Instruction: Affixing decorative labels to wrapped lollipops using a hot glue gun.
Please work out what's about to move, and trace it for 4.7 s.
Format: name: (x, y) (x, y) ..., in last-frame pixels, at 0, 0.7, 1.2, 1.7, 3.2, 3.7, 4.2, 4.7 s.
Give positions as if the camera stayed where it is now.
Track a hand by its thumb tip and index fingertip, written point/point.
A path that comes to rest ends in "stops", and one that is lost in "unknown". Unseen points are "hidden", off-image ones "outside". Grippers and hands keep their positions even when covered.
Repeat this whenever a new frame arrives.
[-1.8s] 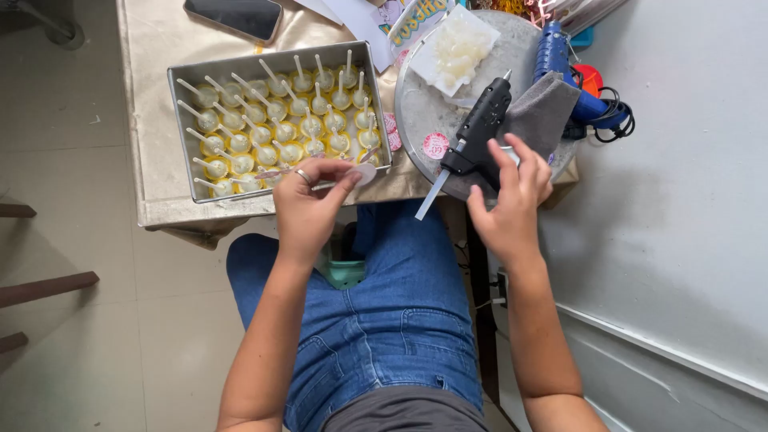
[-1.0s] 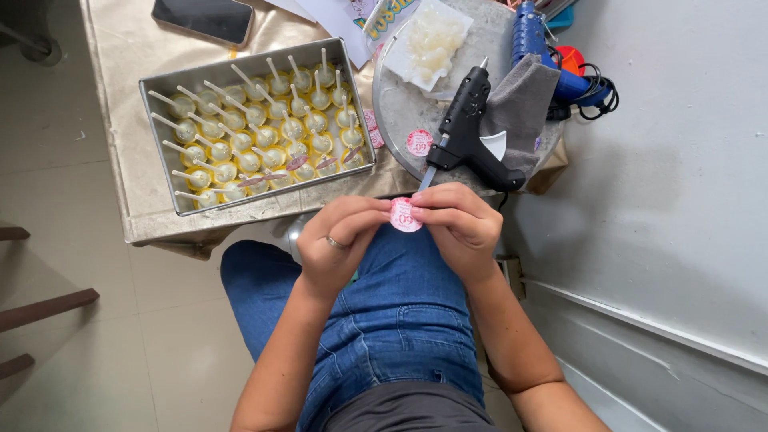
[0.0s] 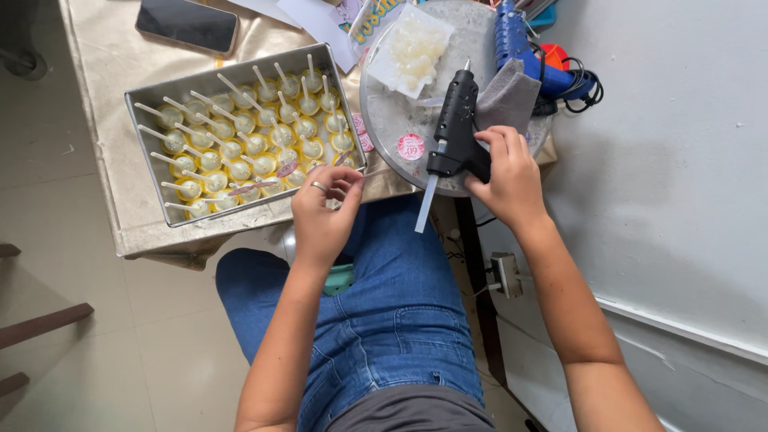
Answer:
black hot glue gun: (456, 130) (499, 118) (537, 115) (526, 111) (460, 185) (455, 186) stops
round pink paper label: (362, 170) (409, 113) (424, 108) (435, 102) (401, 134) (409, 138) (410, 138) (410, 129)
left hand: (359, 182)/(356, 177) (404, 122)/(402, 112) (408, 110)/(407, 106) (422, 103)/(418, 97) (385, 135)/(382, 128) (395, 138)/(393, 133) (396, 139)/(395, 132) (393, 132)/(392, 128)
right hand: (472, 176)/(480, 137) (490, 167)/(505, 134) (513, 175)/(518, 137) (504, 173)/(504, 131) (441, 215)/(438, 203) (438, 217)/(436, 209) stops

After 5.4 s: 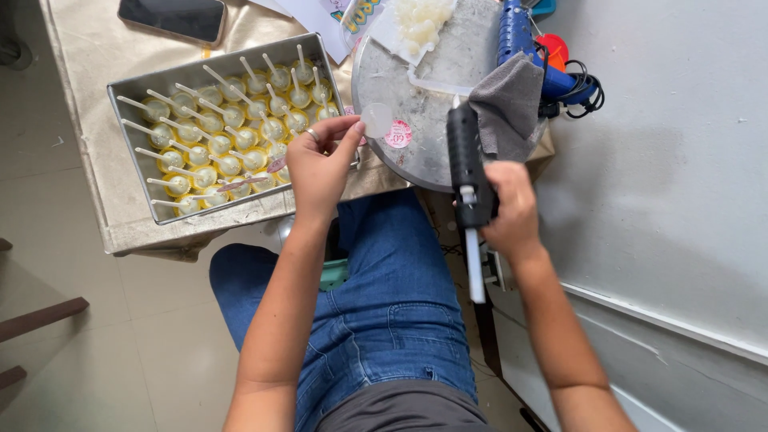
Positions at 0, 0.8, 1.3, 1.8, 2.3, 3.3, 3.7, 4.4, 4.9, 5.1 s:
black hot glue gun: (467, 162) (456, 159) (447, 146) stops
round pink paper label: (377, 120) (370, 142) (353, 164) (320, 211) (304, 216) (222, 248) (202, 221) (207, 211) (203, 205) (201, 204)
left hand: (360, 126)/(358, 117) (354, 148)/(354, 142) (336, 170)/(337, 162) (304, 211)/(305, 200) (314, 246)/(307, 236) (231, 255)/(220, 255) (181, 244)/(159, 228) (183, 226)/(194, 199) (184, 228)/(193, 198) (190, 219)/(178, 202)
right hand: (465, 193)/(487, 172) (482, 193)/(475, 150) (483, 232)/(503, 155) (338, 211)/(342, 201) (322, 218)/(327, 224) (229, 245)/(227, 237) (216, 218)/(218, 213) (220, 206)/(217, 205) stops

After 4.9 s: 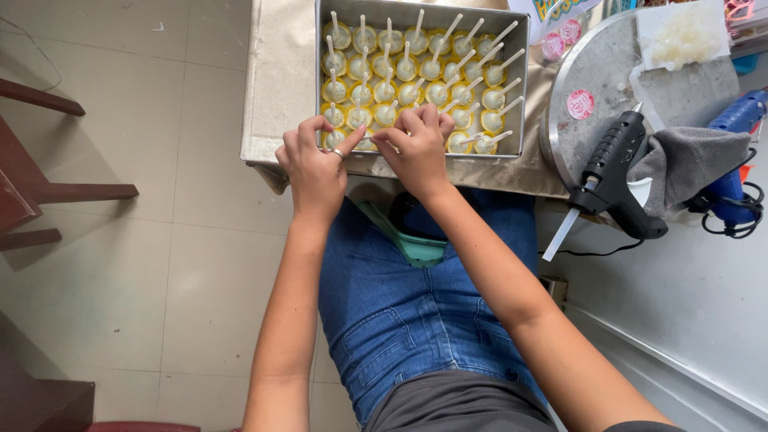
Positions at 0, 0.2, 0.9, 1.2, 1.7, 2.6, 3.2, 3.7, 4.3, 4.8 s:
left hand: (336, 153)/(365, 127) (348, 147)/(349, 126) (355, 138)/(349, 134) (356, 137)/(349, 138) (356, 137)/(348, 137) (355, 136)/(346, 138) (356, 139)/(347, 140) (354, 137)/(346, 137) (354, 136)/(348, 135) (330, 150)/(323, 145)
right hand: (374, 143)/(380, 140) (374, 141)/(381, 139) (392, 110)/(390, 102) (363, 121)/(365, 112) (364, 131)/(366, 125) (364, 129)/(364, 127) (361, 131)/(363, 127) (363, 139)/(359, 119) (364, 133)/(361, 126) (417, 138)/(409, 113)

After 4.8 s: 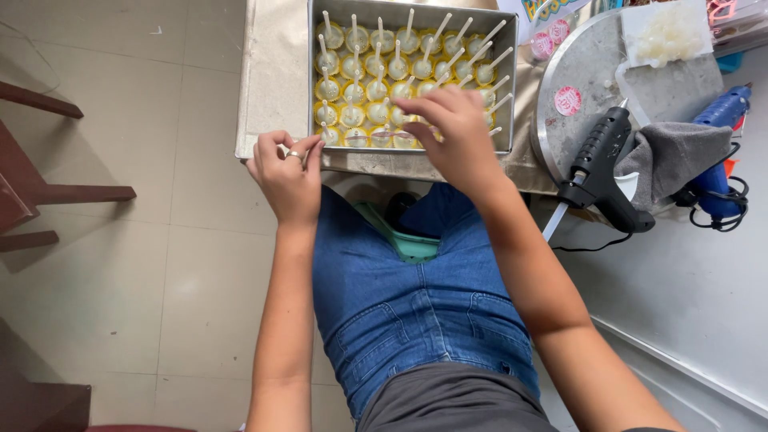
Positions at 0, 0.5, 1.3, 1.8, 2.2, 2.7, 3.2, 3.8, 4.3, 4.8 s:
black hot glue gun: (600, 163) (600, 163) (574, 161) (580, 181) (622, 188) (591, 185) (580, 186) (577, 188) (581, 190) (577, 195)
round pink paper label: (568, 101) (568, 101) (568, 101) (554, 119) (567, 96) (581, 111) (589, 122) stops
left hand: (322, 144)/(315, 139) (350, 204)/(342, 198) (521, 134)/(530, 115) (543, 132)/(545, 106) (544, 95)/(553, 87) (564, 100)/(565, 93) (570, 115)/(574, 107) (572, 121)/(559, 100) (570, 121)/(556, 106) (565, 116)/(552, 104)
right hand: (404, 128)/(396, 104) (619, 209)/(628, 196) (590, 218)/(603, 171) (605, 221)/(613, 187) (617, 226)/(642, 199) (581, 216)/(590, 194) (571, 213)/(579, 196) (572, 215)/(573, 204) (578, 211)/(591, 202) (575, 215)/(585, 206)

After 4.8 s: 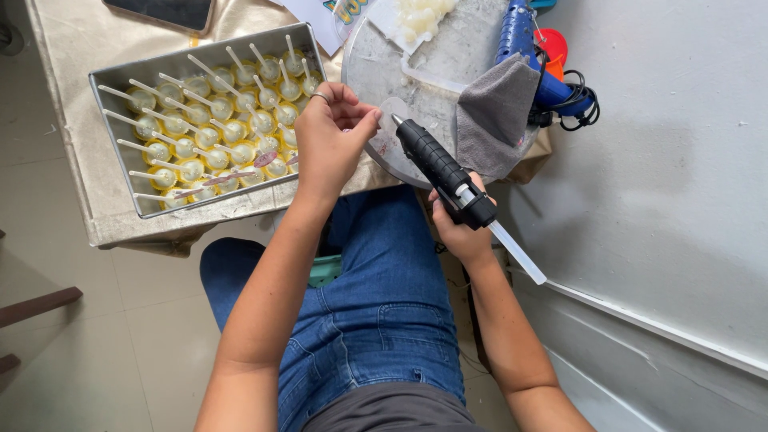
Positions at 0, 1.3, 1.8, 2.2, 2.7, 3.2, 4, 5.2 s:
black hot glue gun: (443, 173) (444, 149) (433, 128) stops
round pink paper label: (392, 114) (341, 130) (351, 164) (347, 199) (311, 199) (194, 233) (161, 249) (157, 229)
left hand: (375, 111)/(356, 104) (321, 128)/(293, 125) (333, 160)/(307, 157) (334, 187)/(309, 183) (323, 222)/(313, 211) (205, 239)/(188, 240) (190, 248)/(180, 249) (161, 233)/(152, 233)
right hand: (436, 198)/(440, 186) (484, 181)/(462, 135) (465, 180)/(459, 156) (372, 191)/(377, 187) (340, 189)/(341, 193) (230, 216)/(223, 205) (175, 242)/(174, 233) (193, 217)/(185, 214)

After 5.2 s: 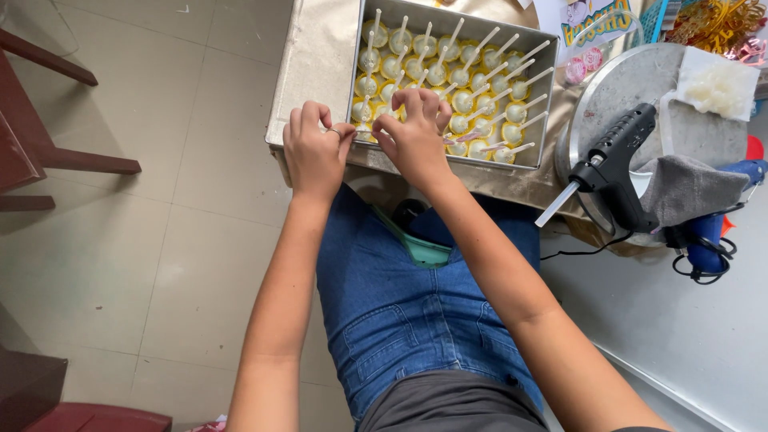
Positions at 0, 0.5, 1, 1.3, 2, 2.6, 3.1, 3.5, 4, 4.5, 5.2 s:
right hand: (378, 137)/(380, 131) (378, 99)/(378, 92) (367, 120)/(365, 114) (367, 118)/(365, 114) (371, 126)/(366, 111) (371, 117)/(362, 107) (368, 118)/(362, 109) (368, 118)/(362, 111) (379, 116)/(365, 85) (450, 106)/(462, 61) (445, 139)/(459, 101)

